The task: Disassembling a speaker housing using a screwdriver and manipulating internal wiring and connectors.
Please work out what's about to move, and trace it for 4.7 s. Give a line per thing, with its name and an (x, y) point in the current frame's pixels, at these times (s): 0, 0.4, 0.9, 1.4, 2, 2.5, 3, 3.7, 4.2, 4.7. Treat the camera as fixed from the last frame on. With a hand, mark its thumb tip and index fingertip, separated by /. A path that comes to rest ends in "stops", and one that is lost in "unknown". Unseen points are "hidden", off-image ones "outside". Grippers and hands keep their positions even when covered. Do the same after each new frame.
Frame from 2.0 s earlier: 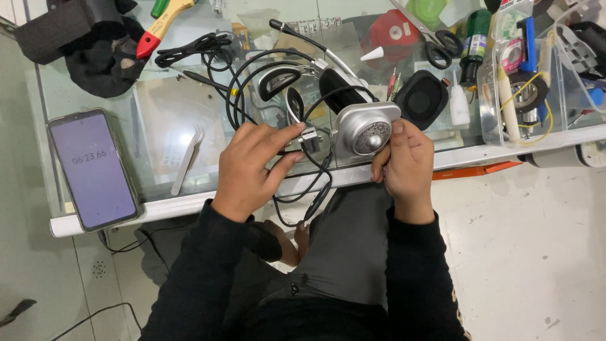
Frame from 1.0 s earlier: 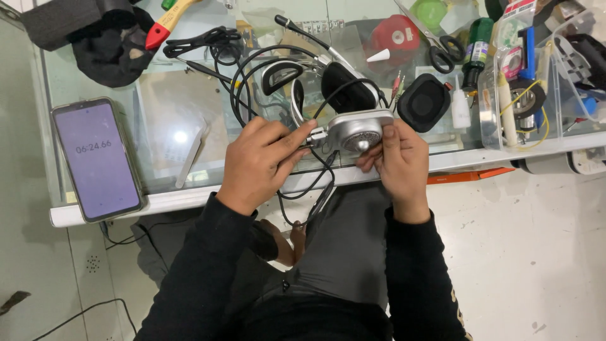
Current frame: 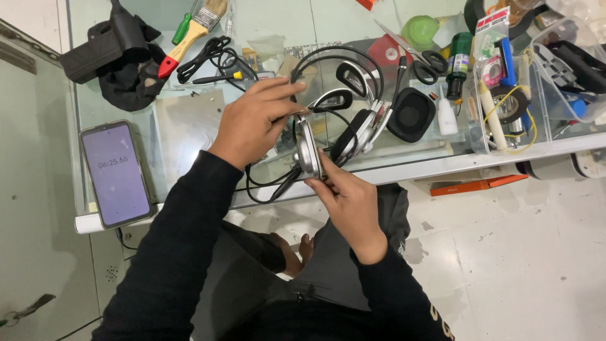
silver earcup speaker housing: (308, 149) (304, 140) (288, 131) (287, 108) (291, 96) (292, 84) (315, 83) (314, 62) (302, 73) (301, 61)
black and silver headset with microphone and cable: (346, 109) (338, 106) (331, 101) (342, 119) (335, 134) (331, 133) (338, 132) stops
small black-handled screwdriver: hidden hidden hidden hidden (262, 99) (262, 86) (280, 92) (305, 102) (289, 70) (271, 36)
left hand: (285, 112)/(301, 113) (277, 118)/(278, 83) (305, 148)/(277, 123) (274, 117)/(267, 95) (277, 104)/(268, 95) (276, 85)/(266, 81) (304, 84)/(293, 78) (306, 98)/(309, 89) (281, 83)/(283, 43) (302, 56)/(286, 34)
right hand: (310, 181)/(320, 151) (312, 173)/(315, 141) (335, 166)/(326, 140) (345, 162)/(338, 124) (354, 86)/(340, 60) (329, 71)/(322, 68) (330, 61)/(325, 61) (322, 72)/(318, 46) (310, 89)/(309, 55) (322, 79)/(312, 36)

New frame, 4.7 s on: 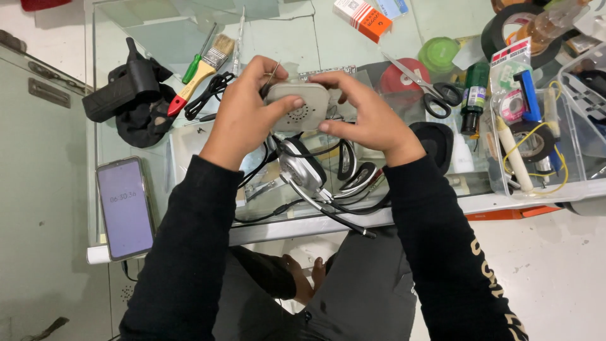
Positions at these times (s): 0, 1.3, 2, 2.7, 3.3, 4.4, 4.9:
silver earcup speaker housing: (298, 106) (366, 75) (358, 66) (354, 76) (350, 76) stops
small black-handled screwdriver: (268, 82) (338, 86) (329, 98) (336, 107) (330, 106) (328, 109) (326, 112)
left hand: (299, 101)/(283, 79) (322, 98)/(333, 87) (321, 109)/(320, 104) (336, 108)/(328, 116) (329, 106)/(322, 118) (321, 98)/(316, 122) (336, 118)/(319, 110)
right hand: (318, 124)/(309, 81) (402, 41)/(351, 49) (383, 58)/(355, 28) (374, 55)/(349, 41) (369, 56)/(344, 40) stops

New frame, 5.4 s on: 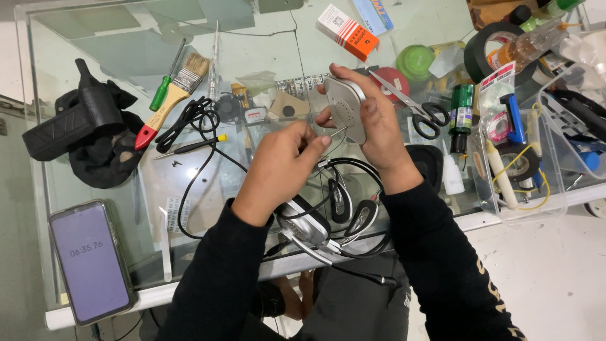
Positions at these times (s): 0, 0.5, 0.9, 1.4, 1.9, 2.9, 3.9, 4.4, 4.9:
silver earcup speaker housing: (346, 109) (347, 107) (342, 106) (338, 102) (333, 104) (351, 100) (349, 99) (346, 103) (359, 93)
small black-handled screwdriver: (324, 140) (319, 143) (319, 139) (314, 138) (305, 138) (318, 133) (319, 132) (320, 136) (321, 129)
left hand: (323, 139)/(313, 150) (332, 151)/(313, 141) (325, 142)/(313, 142) (314, 131)/(309, 150) (308, 136)/(301, 146) (313, 139)/(322, 127) (319, 137)/(312, 145) (320, 139)/(303, 154) (320, 136)/(313, 140)
right hand: (374, 98)/(334, 68) (376, 100)/(336, 64) (371, 109)/(335, 68) (352, 100)/(330, 71) (312, 121)/(330, 78) (382, 76)/(342, 62) (379, 96)/(347, 60) (376, 100)/(343, 66) (398, 84)/(359, 51)

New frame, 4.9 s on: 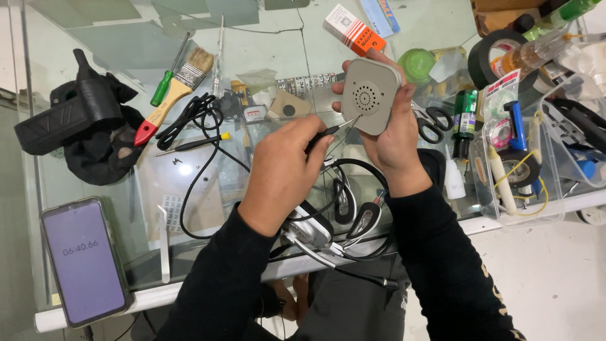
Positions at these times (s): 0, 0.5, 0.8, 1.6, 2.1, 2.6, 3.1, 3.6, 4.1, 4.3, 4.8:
silver earcup speaker housing: (369, 97) (361, 102) (361, 102) (356, 105) stops
small black-handled screwdriver: (329, 132) (328, 134) (330, 131) (329, 135) (326, 138) (328, 136) (326, 141) (327, 137) (327, 137) (325, 139) (317, 135)
left hand: (328, 139)/(320, 142) (326, 141)/(318, 144) (327, 134)/(314, 150) (330, 137)/(317, 149) (328, 141)/(315, 144) (329, 136)/(311, 154) (342, 143)/(320, 141) (331, 139)/(317, 145) (326, 130)/(311, 160) (331, 143)/(316, 144) (317, 127)/(300, 159)
right hand: (411, 89)/(370, 54) (398, 96)/(359, 60) (396, 103)/(360, 63) (392, 99)/(356, 66) (384, 104)/(351, 69) (387, 104)/(352, 67) (388, 105)/(353, 69) (384, 102)/(349, 69) (383, 105)/(349, 71) (384, 106)/(349, 72) (379, 107)/(350, 69)

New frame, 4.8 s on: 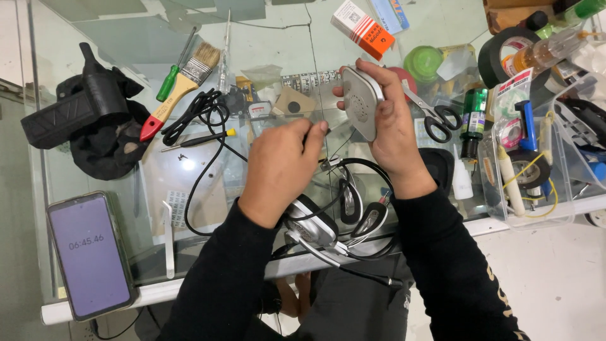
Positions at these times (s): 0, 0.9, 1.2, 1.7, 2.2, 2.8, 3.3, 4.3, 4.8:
silver earcup speaker housing: (362, 102) (353, 101) (341, 112) (380, 109) (382, 103) (371, 105) (370, 103) (372, 105) (380, 104)
small black-handled screwdriver: (323, 133) (298, 111) (297, 113) (312, 114) (348, 138) (343, 134) (347, 132) (348, 133) (346, 138)
left hand: (323, 125)/(306, 157) (296, 106)/(292, 121) (297, 108)/(294, 120) (313, 125)/(307, 115) (341, 140)/(342, 137) (330, 135)/(332, 144) (333, 138)/(339, 136) (343, 142)/(334, 145) (346, 146)/(337, 135)
right hand: (388, 104)/(358, 65) (337, 109)/(342, 80) (329, 123)/(328, 94) (418, 79)/(363, 69) (425, 78)/(370, 63) (405, 83)/(363, 70) (390, 87)/(359, 55) (393, 88)/(360, 67) (405, 89)/(375, 61)

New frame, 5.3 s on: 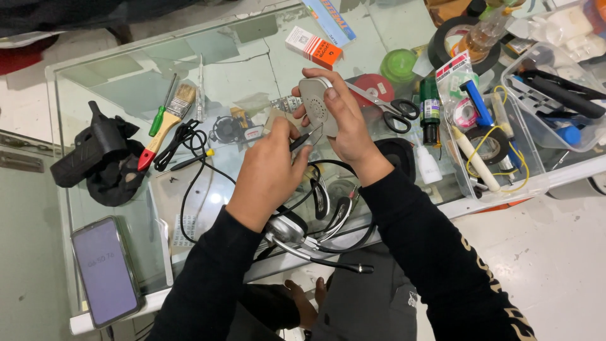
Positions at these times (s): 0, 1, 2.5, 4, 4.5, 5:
silver earcup speaker housing: (318, 105) (314, 107) (317, 108) (307, 112) stops
small black-handled screwdriver: (300, 141) (302, 137) (298, 142) (290, 130) stops
left hand: (306, 146)/(293, 139) (304, 138)/(292, 147) (303, 144)/(293, 141) (291, 132)/(287, 130) (297, 137)/(285, 138) (296, 134)/(289, 144)
right hand: (331, 89)/(307, 70) (329, 95)/(305, 74) (337, 93)/(309, 77) (320, 97)/(294, 84) stops

